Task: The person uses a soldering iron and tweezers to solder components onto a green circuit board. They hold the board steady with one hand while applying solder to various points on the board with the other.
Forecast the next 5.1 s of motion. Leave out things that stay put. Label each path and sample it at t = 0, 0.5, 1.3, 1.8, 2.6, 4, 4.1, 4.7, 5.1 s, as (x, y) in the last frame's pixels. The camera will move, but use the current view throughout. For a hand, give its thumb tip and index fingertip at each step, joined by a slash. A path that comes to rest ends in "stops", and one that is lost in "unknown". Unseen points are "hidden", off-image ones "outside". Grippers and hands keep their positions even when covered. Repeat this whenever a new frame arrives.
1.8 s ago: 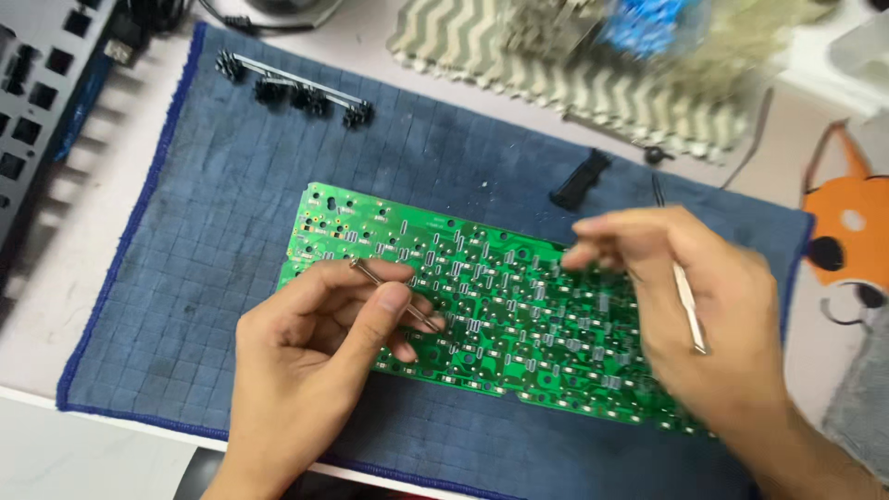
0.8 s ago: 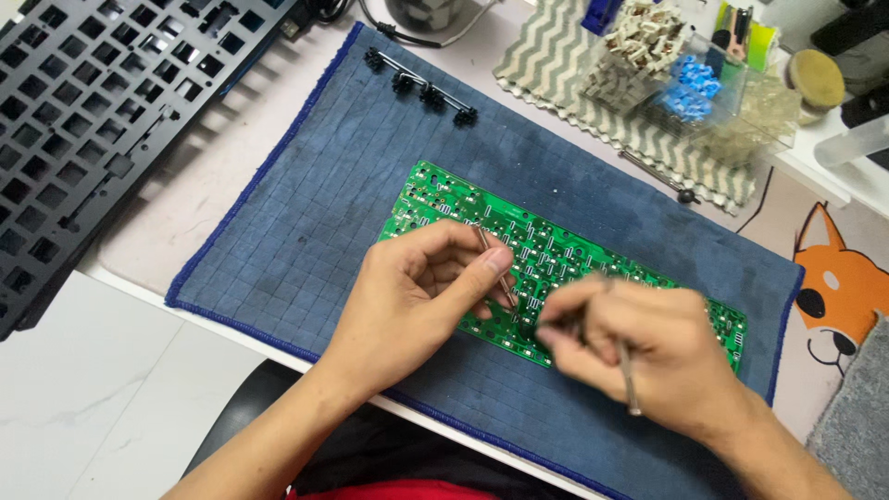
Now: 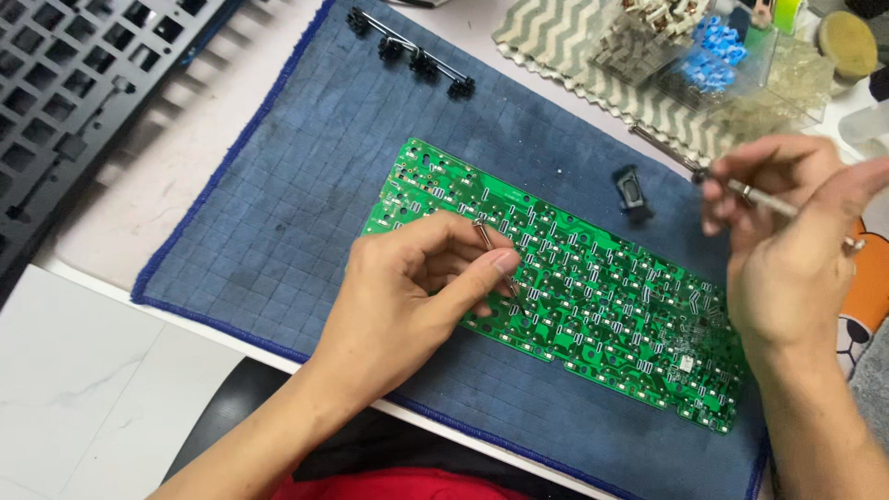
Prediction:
short silver precision screwdriver: (503, 265) (496, 261) (502, 263) (506, 264) (516, 258) stops
long silver precision screwdriver: (778, 206) (647, 295) (614, 319) (605, 330) (618, 326) (628, 325) (623, 327) stops
left hand: (510, 261)/(508, 262) (511, 267)/(506, 266) (516, 270)/(509, 270) (518, 270)/(507, 272) (525, 260)/(513, 267) stops
right hand: (883, 172)/(751, 161) (616, 293)/(594, 294) (572, 307)/(584, 306) (565, 313)/(567, 311) (577, 310)/(589, 311) (586, 309)/(598, 308) (581, 311)/(592, 311) (578, 305)/(582, 307) (581, 307)/(590, 310)

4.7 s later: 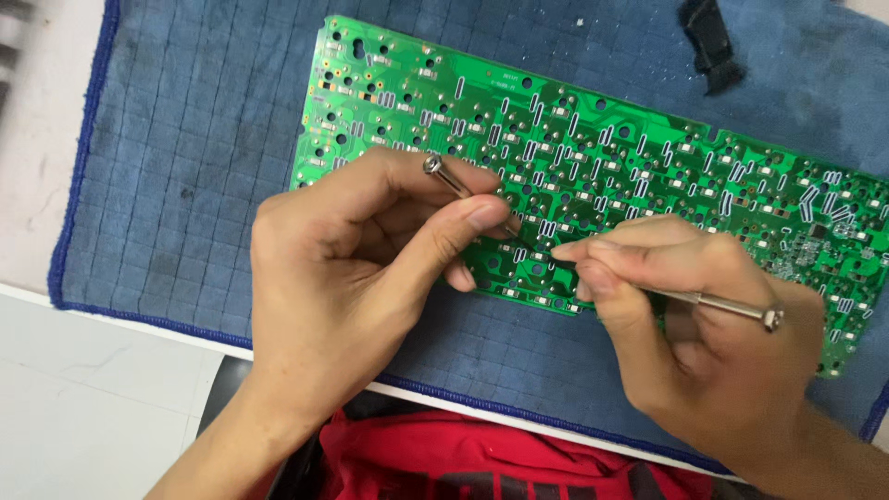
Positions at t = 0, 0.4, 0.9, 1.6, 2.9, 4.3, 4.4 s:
short silver precision screwdriver: (478, 206) (478, 201) (477, 198) (497, 185) (515, 157) (524, 157) (523, 160)
long silver precision screwdriver: (661, 290) (665, 293) (665, 290) (851, 260) (708, 302) (673, 312) (674, 308)
left hand: (496, 214)/(475, 213) (494, 210)/(478, 206) (498, 208)/(486, 197) (516, 194)/(506, 186) (531, 163)/(529, 151) (540, 160)/(533, 149) (540, 160)/(532, 150)
right hand: (598, 263)/(605, 266) (604, 264)/(617, 271) (601, 267)/(609, 266) (742, 239)/(843, 256) (611, 255)/(705, 279) (598, 254)/(680, 291) (594, 248)/(691, 293)

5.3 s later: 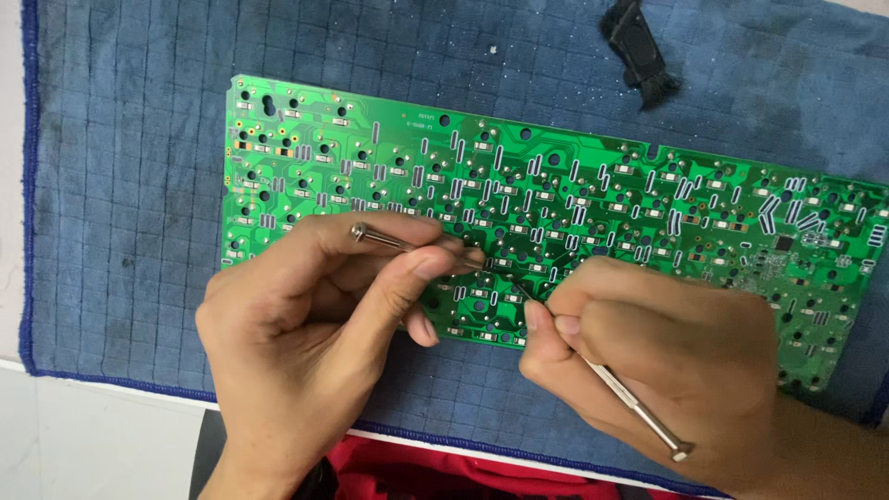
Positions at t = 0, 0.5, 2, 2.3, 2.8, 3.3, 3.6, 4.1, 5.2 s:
long silver precision screwdriver: (599, 368) (601, 371) (604, 371) (600, 371) (607, 377) (612, 379) (626, 388) (620, 382) (623, 390)
right hand: (530, 302)/(604, 352) (530, 302)/(616, 356) (535, 309)/(611, 356) (541, 299)/(610, 348) (544, 304)/(621, 351) (550, 307)/(621, 353) (569, 323)/(624, 355) (561, 311)/(620, 351) (562, 319)/(617, 349)

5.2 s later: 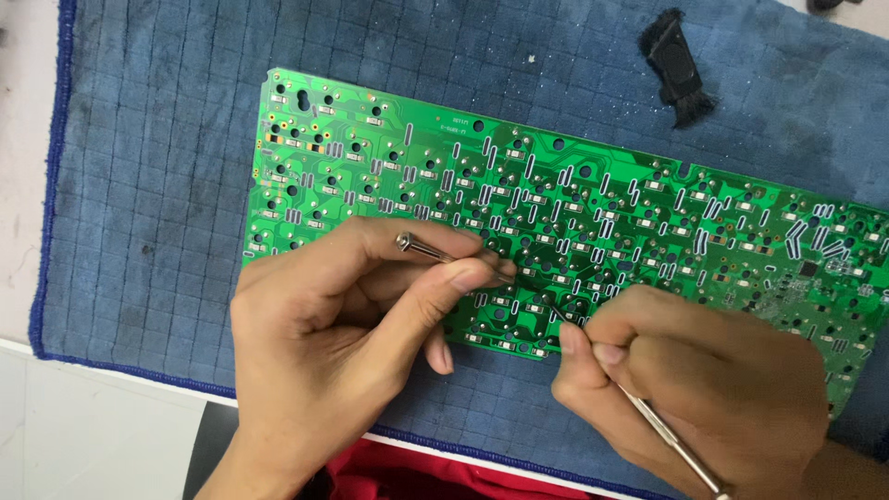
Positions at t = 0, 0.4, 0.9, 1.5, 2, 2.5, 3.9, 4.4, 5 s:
small black brush: (675, 67) (675, 67) (675, 67) (675, 67) (675, 67) (675, 67) (619, 313) (602, 230) (677, 90)
short silver precision screwdriver: (458, 264) (458, 264) (459, 264) (461, 264) (460, 264) (461, 263) (387, 296) (382, 306) (405, 314)
long silver precision screwdriver: (639, 406) (637, 404) (637, 405) (638, 409) (635, 402) (634, 398) outside (842, 406) outside
left hand: (476, 275)/(467, 253) (475, 272)/(464, 254) (474, 275)/(469, 254) (479, 274)/(470, 252) (479, 276)/(470, 253) (479, 275)/(470, 253) (381, 296)/(393, 275) (371, 306)/(389, 276) (418, 326)/(400, 336)
right hand: (578, 330)/(635, 364) (575, 326)/(649, 374) (576, 330)/(649, 374) (572, 334)/(652, 383) (572, 330)/(649, 376) (570, 323)/(645, 368) (753, 447)/outside (670, 315)/(702, 347) outside/(773, 303)

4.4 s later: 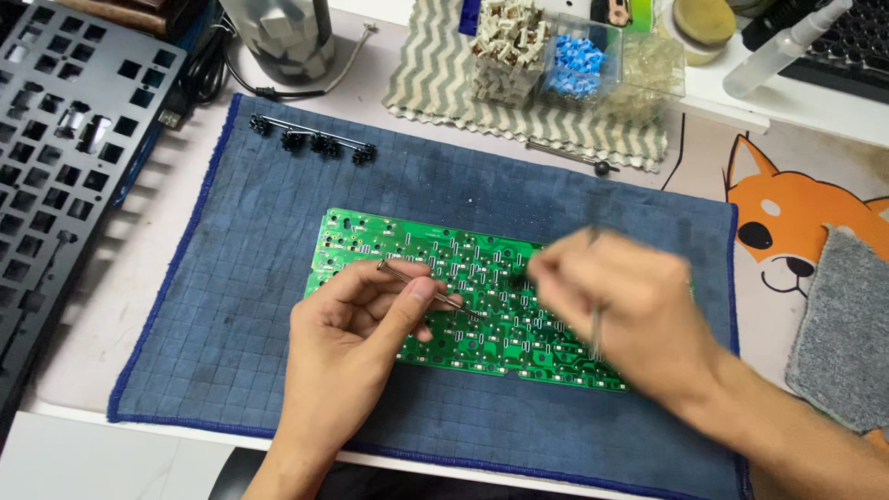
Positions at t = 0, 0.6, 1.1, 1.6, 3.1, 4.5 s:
small black brush: (520, 279) (545, 210) stops
short silver precision screwdriver: (429, 290) (437, 297) (439, 308) (436, 308) (437, 309) (445, 303)
long silver precision screwdriver: (596, 299) (644, 302) (568, 325) (548, 330) (547, 347) (556, 337)
left hand: (427, 287)/(430, 280) (443, 301)/(435, 309) (449, 309)/(444, 321) (447, 309)/(447, 308) (444, 307)/(441, 308) (455, 303)/(449, 305)
right hand: (539, 280)/(553, 291) (615, 252)/(587, 287) (527, 327)/(514, 324) (508, 333)/(523, 328) (507, 336)/(527, 342) (515, 328)/(536, 338)

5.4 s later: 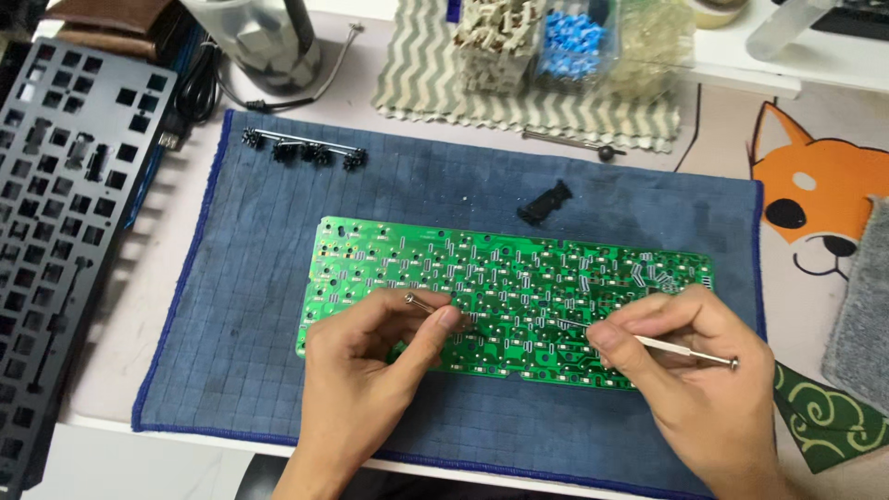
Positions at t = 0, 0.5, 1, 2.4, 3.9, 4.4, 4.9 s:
short silver precision screwdriver: (438, 314) (459, 325) (457, 326) (455, 326) (454, 326) (451, 325) (445, 316)
long silver precision screwdriver: (649, 342) (656, 363) (646, 362) (639, 393) (636, 393) (646, 385) (617, 359)
left hand: (451, 319)/(448, 312) (460, 328)/(457, 326) (471, 333)/(467, 326) (469, 333)/(466, 323) (469, 334)/(465, 327) (465, 331)/(463, 325) (456, 318)/(455, 313)
right hand: (604, 336)/(642, 343) (610, 351)/(618, 345) (600, 355)/(617, 347) (587, 369)/(620, 383) (586, 367)/(611, 381) (597, 363)/(612, 358) (563, 355)/(590, 352)

